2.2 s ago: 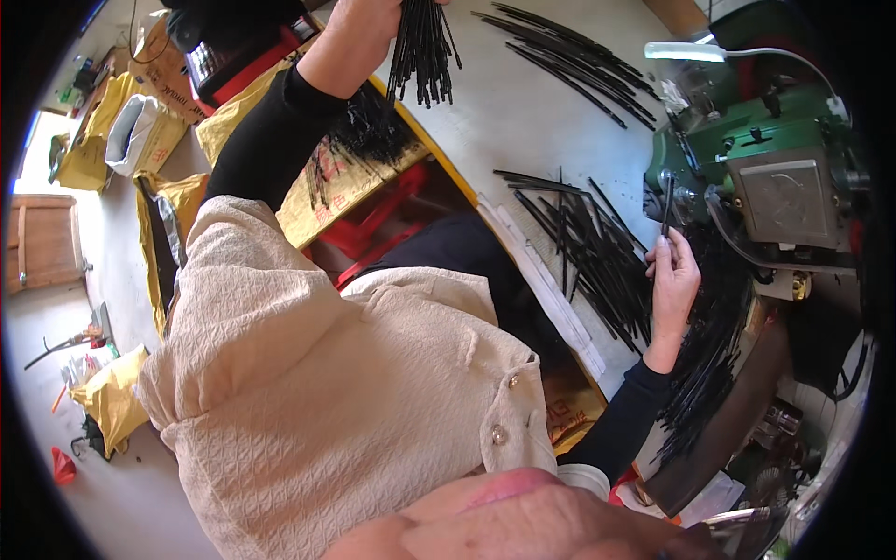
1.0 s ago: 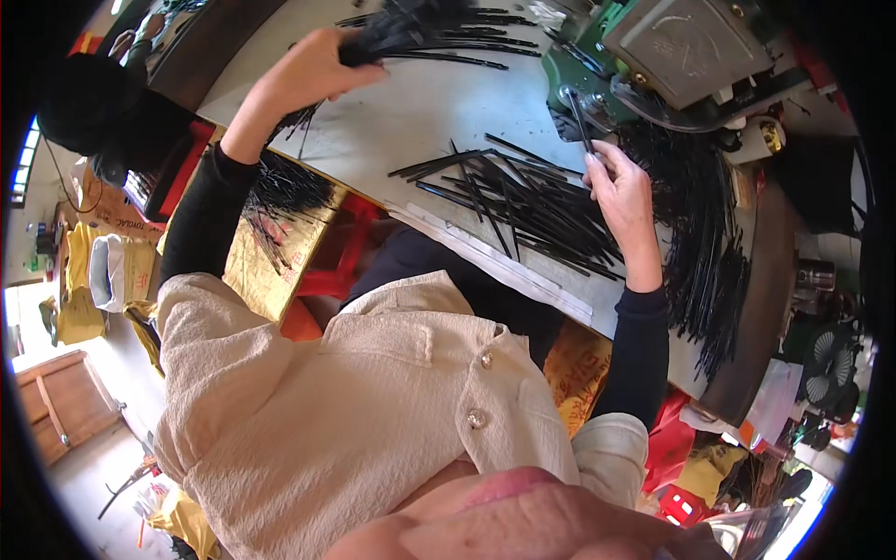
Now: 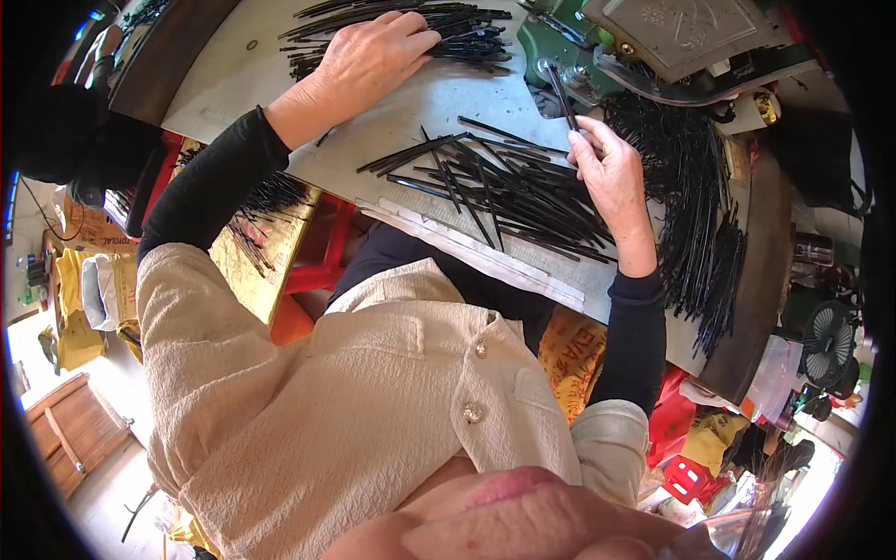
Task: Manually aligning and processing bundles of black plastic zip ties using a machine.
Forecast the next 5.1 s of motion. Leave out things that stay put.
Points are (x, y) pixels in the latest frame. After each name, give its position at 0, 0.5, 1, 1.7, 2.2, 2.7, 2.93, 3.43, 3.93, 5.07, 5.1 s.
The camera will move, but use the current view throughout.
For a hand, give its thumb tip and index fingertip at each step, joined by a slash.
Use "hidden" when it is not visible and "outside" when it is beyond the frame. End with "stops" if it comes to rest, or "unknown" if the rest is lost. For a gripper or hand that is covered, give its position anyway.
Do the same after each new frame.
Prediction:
bundle of thin black rods: (406, 42) (413, 50) (408, 55) (419, 52) (413, 59) (410, 71) (414, 77) (422, 83) (420, 104) (431, 119) (431, 119)
folded black rib assembly: (571, 119) (571, 121) (572, 120) (571, 121) (571, 123) (571, 123) (572, 123) (572, 123) (573, 123) (573, 149) (573, 149)
left hand: (426, 57)/(434, 34) (448, 84)/(454, 54) (434, 64)/(436, 41) (458, 75)/(443, 57) (447, 72)/(444, 50) (454, 86)/(448, 64) (458, 90)/(453, 67) (467, 98)/(448, 74) (427, 66)/(407, 39) (473, 47)/(456, 37) (471, 47)/(455, 38)

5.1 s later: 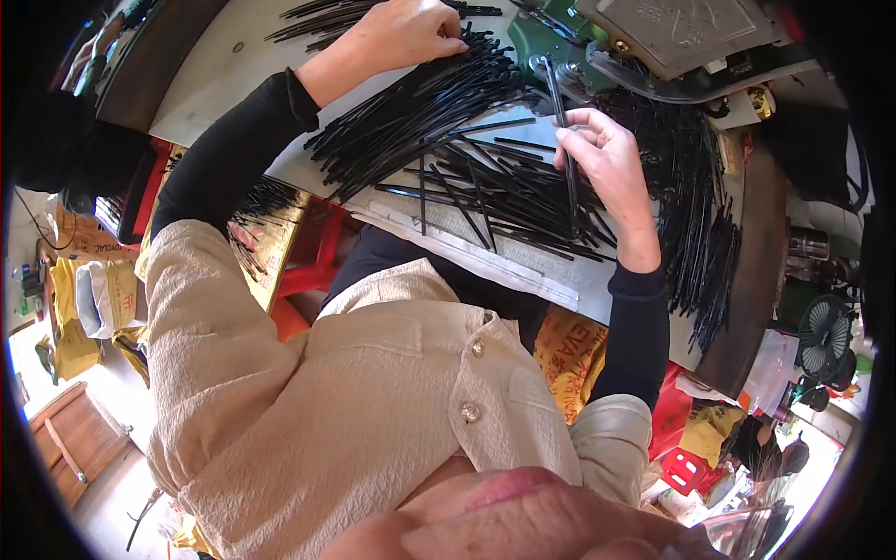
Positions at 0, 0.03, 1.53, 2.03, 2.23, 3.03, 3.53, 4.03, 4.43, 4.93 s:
left hand: (463, 44)/(445, 35) (461, 45)/(445, 36) (555, 70)/(562, 61) (566, 67)/(569, 58) (560, 66)/(551, 67) (576, 71)/(558, 92) (578, 66)/(555, 90) stops
right hand: (560, 131)/(555, 128) (562, 132)/(557, 129) (568, 135)/(557, 121) (572, 129)/(561, 119) (571, 129)/(558, 122) (572, 111)/(565, 107) (571, 105)/(563, 102) (565, 103)/(559, 100) (566, 105)/(560, 99) (575, 100)/(564, 97)

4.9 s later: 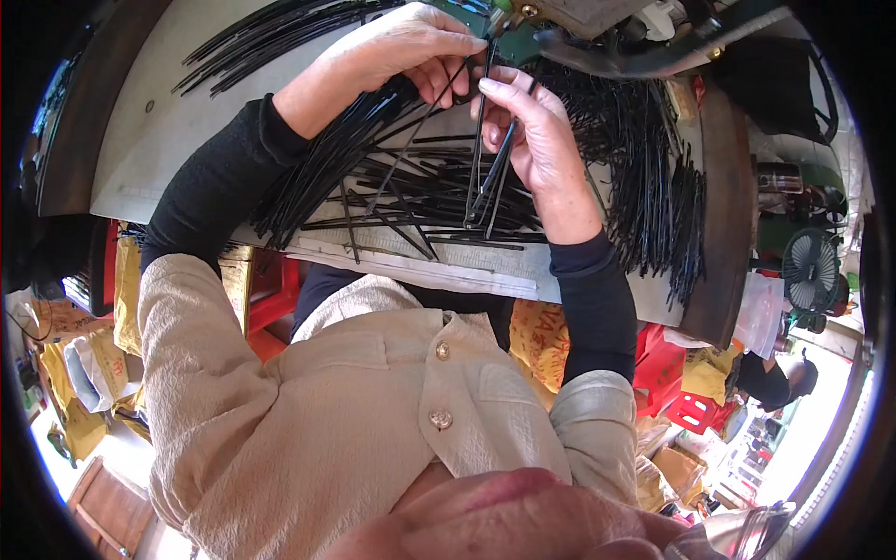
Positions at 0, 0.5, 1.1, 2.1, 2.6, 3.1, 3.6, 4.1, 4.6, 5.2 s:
folded black rib assembly: (490, 140) (572, 159) hidden hidden hidden hidden hidden hidden hidden hidden
folded black rib assembly with wire link: hidden hidden hidden hidden (544, 110) (498, 98) (502, 95) (509, 81) (503, 78) (492, 98)
single thin black rod: (412, 137) hidden hidden (389, 129) (391, 121) (393, 115) (387, 91) (401, 77) (395, 78) hidden
left hand: (486, 49)/(465, 76) (462, 91)/(449, 85) (440, 116)/(434, 101) (460, 98)/(459, 93) (471, 76)/(470, 69) (470, 63)/(473, 62) (467, 50)/(469, 49) (478, 37)/(476, 47) (476, 45)/(468, 58) (413, 47)/(402, 46)
right hand: (492, 82)/(481, 80) (556, 123)/(540, 128) (612, 183)/(621, 170) (557, 146)/(562, 141) (546, 106)/(549, 97) (502, 105)/(494, 93) (507, 107)/(491, 91) (513, 91)/(497, 79) (512, 91)/(494, 80) (548, 75)/(529, 67)

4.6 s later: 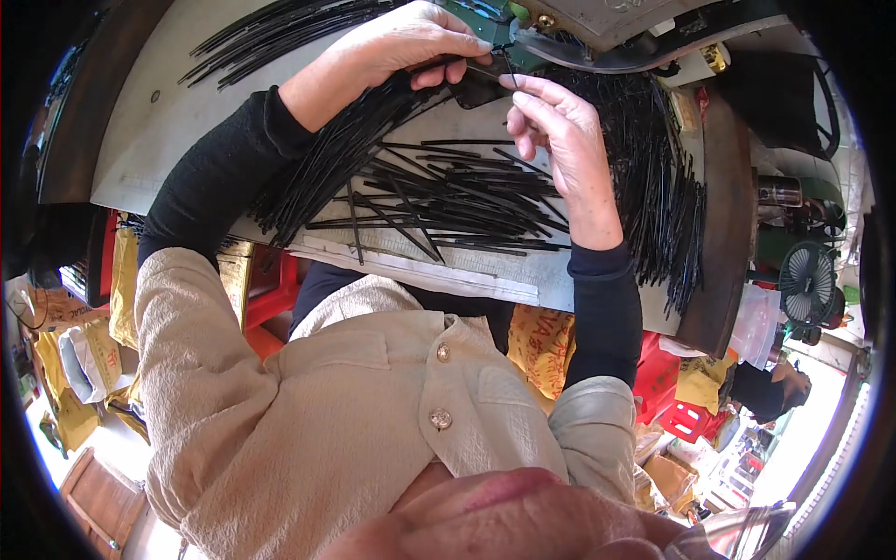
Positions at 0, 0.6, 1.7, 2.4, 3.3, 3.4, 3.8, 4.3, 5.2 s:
folded black rib assembly with wire link: (515, 84) (503, 103) (537, 106) (500, 142) stops
left hand: (490, 49)/(480, 62) (428, 47)/(415, 47) (350, 21)/(347, 15) (471, 57)/(466, 56) stops
right hand: (523, 97)/(505, 85) (559, 82)/(540, 74) (588, 81)/(570, 71) (500, 89)/(477, 89) (511, 82)/(486, 81) stops

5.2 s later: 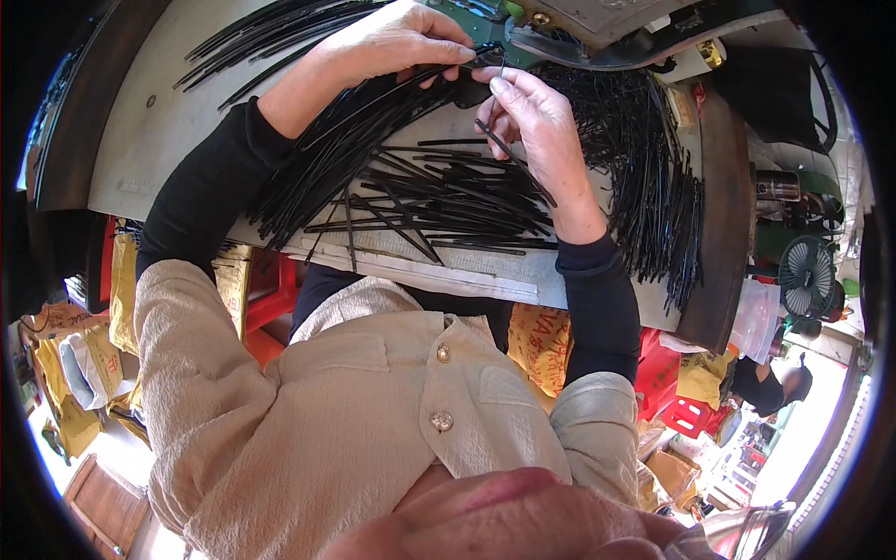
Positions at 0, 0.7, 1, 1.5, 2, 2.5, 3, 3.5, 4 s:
folded black rib assembly with wire link: (501, 143) (504, 144) (504, 146) (505, 144) (505, 143) (506, 143) (459, 101) (488, 85) (506, 46)
long thin black rod: (378, 95) (379, 94) (379, 93) (378, 92) (378, 92) (378, 90) (382, 97) (418, 100) hidden
left hand: (470, 54)/(467, 55) (470, 55)/(466, 55) (469, 54)/(466, 57) (471, 53)/(468, 56) (470, 52)/(469, 55) (473, 52)/(465, 69) (479, 72)/(472, 70) (476, 91)/(452, 100) (465, 39)/(456, 53)
right hand: (501, 83)/(474, 80) (500, 82)/(477, 82) (500, 84)/(475, 84) (504, 82)/(478, 80) (503, 81)/(477, 79) (500, 82)/(475, 82) (469, 113)/(455, 117) (539, 81)/(522, 77) (573, 71)/(556, 60)

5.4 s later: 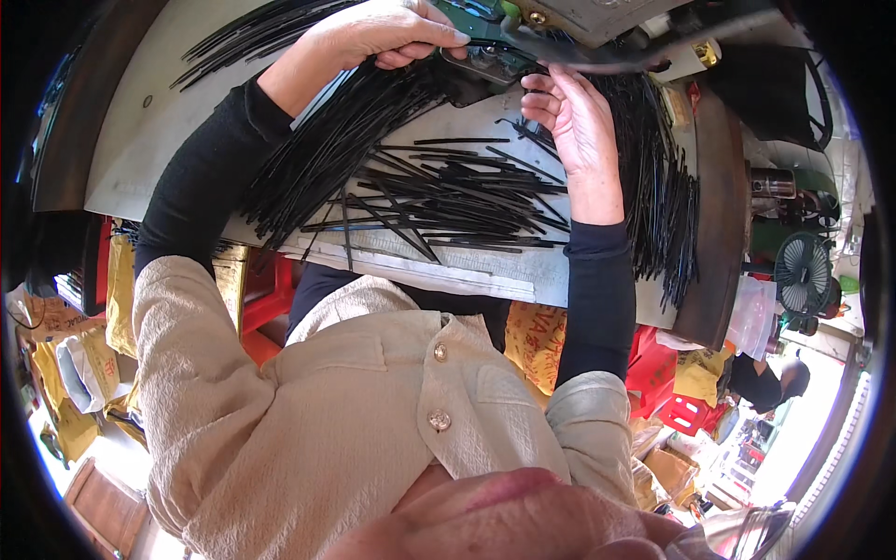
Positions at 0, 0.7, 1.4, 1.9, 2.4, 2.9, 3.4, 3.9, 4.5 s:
folded black rib assembly with wire link: (501, 46) (502, 64) (505, 103) (489, 142) (491, 148) (488, 148) stops
left hand: (465, 37)/(447, 59) (459, 47)/(447, 69) (429, 40)/(393, 48) (411, 61)/(400, 55) (461, 48)/(478, 34) (472, 41)/(485, 44) (470, 36)/(477, 37) (476, 41)/(483, 41) (487, 40)/(493, 38)
right hand: (562, 68)/(542, 67) (569, 71)/(557, 60) (501, 112)/(499, 91) (484, 126)/(469, 107) (489, 123)/(474, 100) (485, 118)/(473, 92) (484, 119)/(472, 102) (485, 118)/(475, 98) (487, 110)/(479, 92)

